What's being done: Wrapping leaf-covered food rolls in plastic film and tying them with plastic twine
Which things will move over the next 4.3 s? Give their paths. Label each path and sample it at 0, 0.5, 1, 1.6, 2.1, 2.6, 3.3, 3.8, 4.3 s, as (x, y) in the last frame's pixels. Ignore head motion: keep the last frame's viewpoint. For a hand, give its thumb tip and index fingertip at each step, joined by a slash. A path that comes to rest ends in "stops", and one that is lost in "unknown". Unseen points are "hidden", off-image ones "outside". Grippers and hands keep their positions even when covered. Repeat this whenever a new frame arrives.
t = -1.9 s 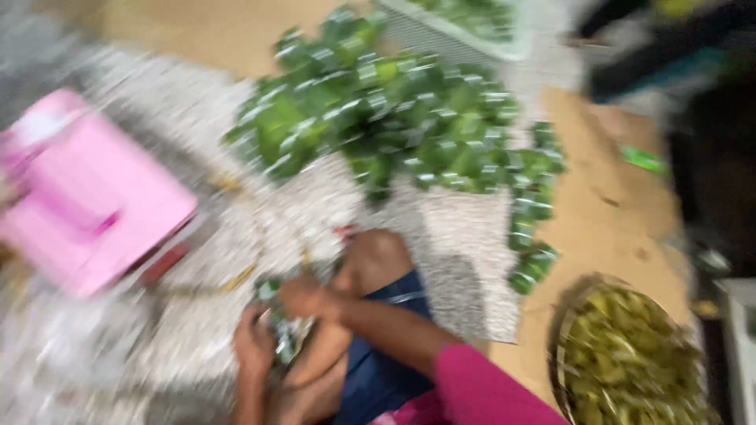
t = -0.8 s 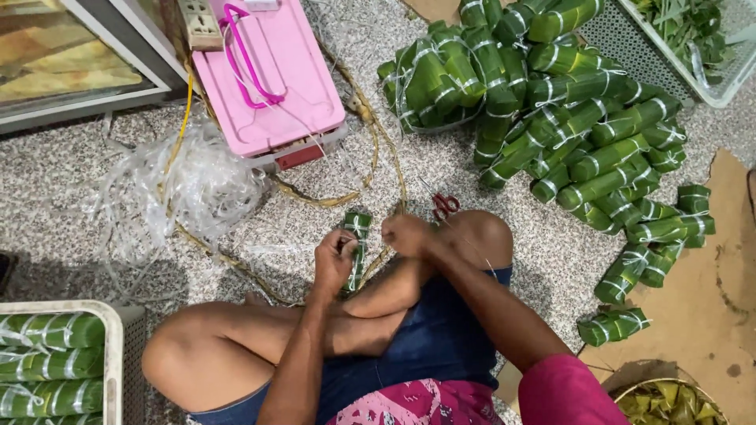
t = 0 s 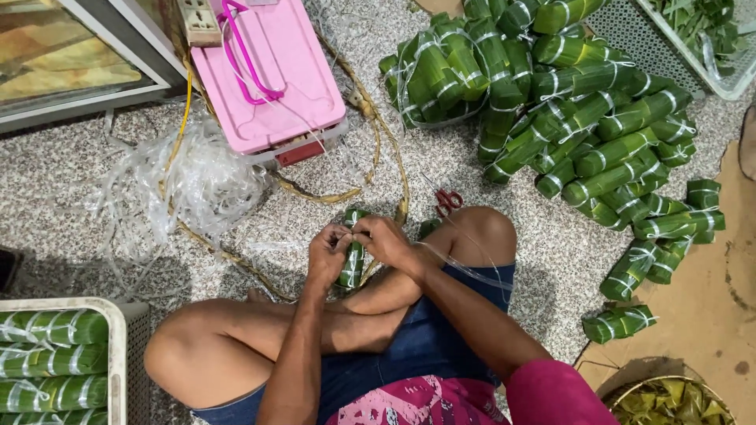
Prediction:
small red-handled scissors: (446, 201) (446, 201) (446, 201) (446, 201) (446, 201) (446, 201) (441, 190) (436, 181) (375, 225)
strand of clear plastic twine: (419, 246) (420, 248) (421, 243) (423, 242) (381, 224) (408, 248) (394, 245) (385, 238) (378, 257)
left hand: (349, 236)/(348, 234) (350, 242)/(352, 237) (349, 236)/(345, 239) (351, 240)/(345, 243) (359, 244)/(348, 233) (355, 235)/(360, 230) (346, 227)/(349, 221) (326, 208)/(338, 203) (335, 220)/(346, 216)
right hand: (356, 234)/(356, 233) (357, 238)/(361, 237) (359, 236)/(352, 236) (360, 231)/(357, 236) (390, 214)/(394, 201) (473, 204)/(473, 193) (443, 198)/(449, 183) (437, 197)/(441, 189) (370, 250)/(381, 222)

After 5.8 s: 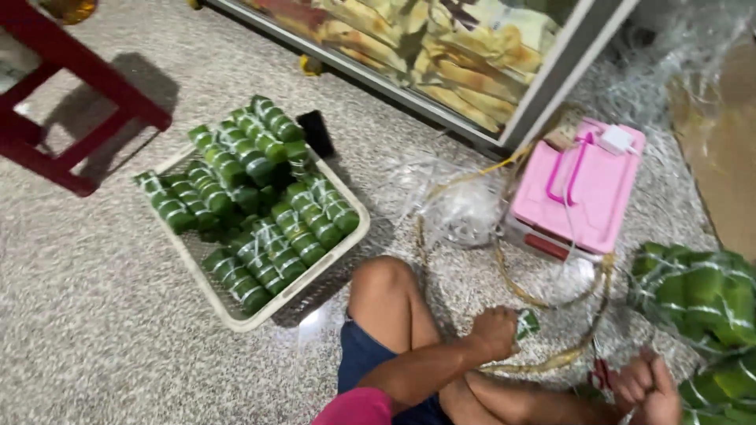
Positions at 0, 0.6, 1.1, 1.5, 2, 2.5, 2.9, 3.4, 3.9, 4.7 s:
green leaf-wrapped roll: (520, 326) (311, 269) (182, 189) hidden hidden hidden hidden hidden hidden hidden
green leaf-wrapped roll: (594, 413) (594, 413) (594, 413) (594, 413) (594, 413) (644, 403) (689, 394) (557, 378) (539, 368) (544, 356)
left hand: (510, 343)/(504, 320) (309, 254)/(312, 255) (185, 162)/(178, 163) unknown
right hand: (658, 358)/(644, 352) (318, 330)/(301, 318) unknown

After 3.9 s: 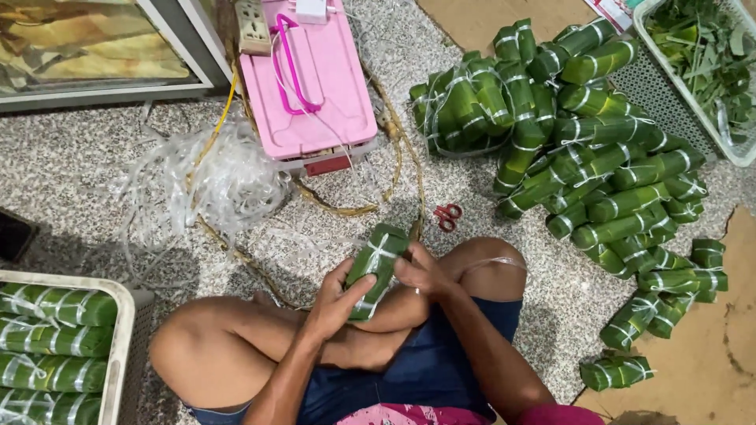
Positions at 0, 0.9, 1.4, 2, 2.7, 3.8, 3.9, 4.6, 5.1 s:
green leaf-wrapped roll: (374, 272) (361, 263) (367, 265) (355, 285) (361, 249) (334, 256) (335, 258) (352, 253) (356, 258)
strand of clear plastic twine: (472, 264) (446, 270) (388, 293) (459, 287) (450, 300) (429, 310) (436, 305) (359, 245) (346, 242)
left hand: (374, 281)/(376, 270) (370, 287)/(352, 251) (374, 292)/(356, 260) (352, 301)/(353, 279) (344, 256)/(342, 239) (305, 236)/(308, 240) (304, 240)/(308, 243) (356, 245)/(357, 246) (363, 252)/(365, 263)
right hand: (394, 257)/(392, 264) (403, 282)/(393, 285) (399, 318)/(403, 309) (379, 272)/(369, 263) (357, 255)/(356, 253) (334, 274)/(351, 273) (338, 271)/(355, 270) (364, 255)/(378, 260) (354, 210)/(351, 226)

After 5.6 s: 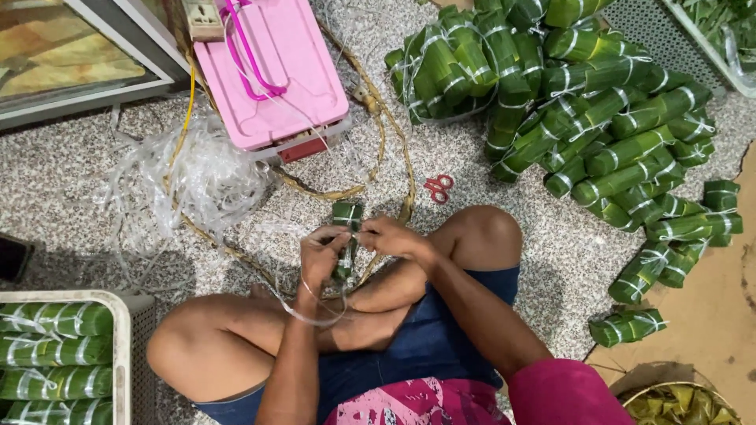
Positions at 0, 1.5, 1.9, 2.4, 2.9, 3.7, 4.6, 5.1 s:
strand of clear plastic twine: (310, 283) (302, 289) (322, 284) (358, 267) (331, 262) (356, 253) (371, 224) (360, 230)
left hand: (349, 236)/(347, 239) (328, 235)/(328, 237) (341, 233)/(339, 235) (354, 234)/(346, 233) (357, 241)/(353, 235) stops
right hand: (357, 236)/(365, 247) (346, 229)/(351, 244) (348, 233)/(359, 245) (348, 229)/(357, 238) (346, 225)/(351, 231) (382, 229)/(376, 228) (397, 203)/(391, 191) (383, 227)/(373, 199)

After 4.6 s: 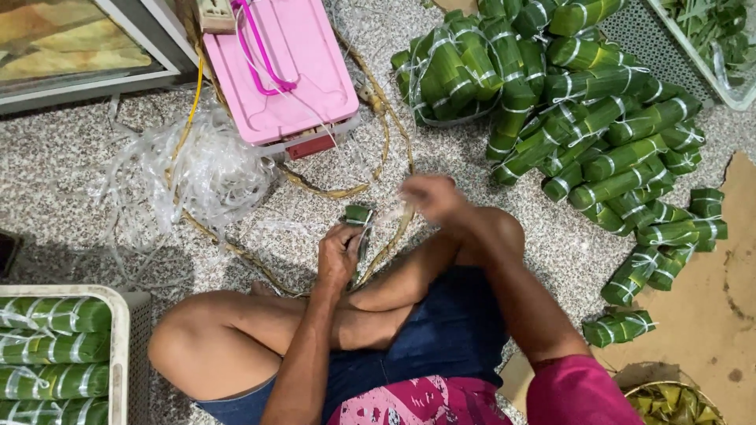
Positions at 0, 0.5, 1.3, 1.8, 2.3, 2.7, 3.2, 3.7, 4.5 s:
strand of clear plastic twine: (378, 221) (366, 226) (362, 237) (350, 232) (356, 237) (359, 239) (358, 237) (362, 239) (376, 218)
left hand: (360, 234)/(363, 232) (362, 235)/(362, 234) (362, 232)/(359, 232) (354, 229)/(345, 229) (355, 241)/(349, 238) (356, 239)/(354, 239) (356, 237)/(353, 238) (359, 244)/(355, 243) (364, 245)/(364, 241)
right hand: (406, 201)/(400, 188) (393, 224)/(383, 196) (371, 231)/(365, 226) (360, 231)/(359, 229) (360, 235)/(362, 233) (359, 236)/(362, 236) (365, 231)/(360, 232) (364, 232)/(360, 234) (415, 196)/(418, 196)

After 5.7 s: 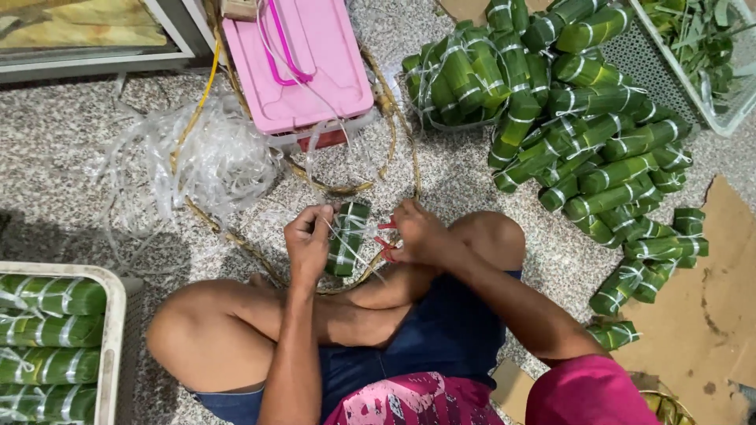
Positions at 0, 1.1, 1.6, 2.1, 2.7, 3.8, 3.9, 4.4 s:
small red-handled scissors: (384, 240) (446, 190) (460, 206) stops
strand of clear plastic twine: (343, 238) (298, 247) (344, 225) (364, 247) (400, 254) (362, 268) stops
left hand: (327, 206)/(337, 211) (282, 208)/(297, 212) (353, 238)/(359, 234) (357, 253)/(368, 248) (324, 279)/(307, 241) (355, 260)/(357, 263) stops
right hand: (388, 256)/(398, 226) (443, 203)/(451, 193) (465, 203)/(470, 200) (361, 224)/(355, 228) (371, 230)/(378, 239) (364, 260)/(362, 259) (365, 258)/(364, 261) (362, 262)/(364, 266)

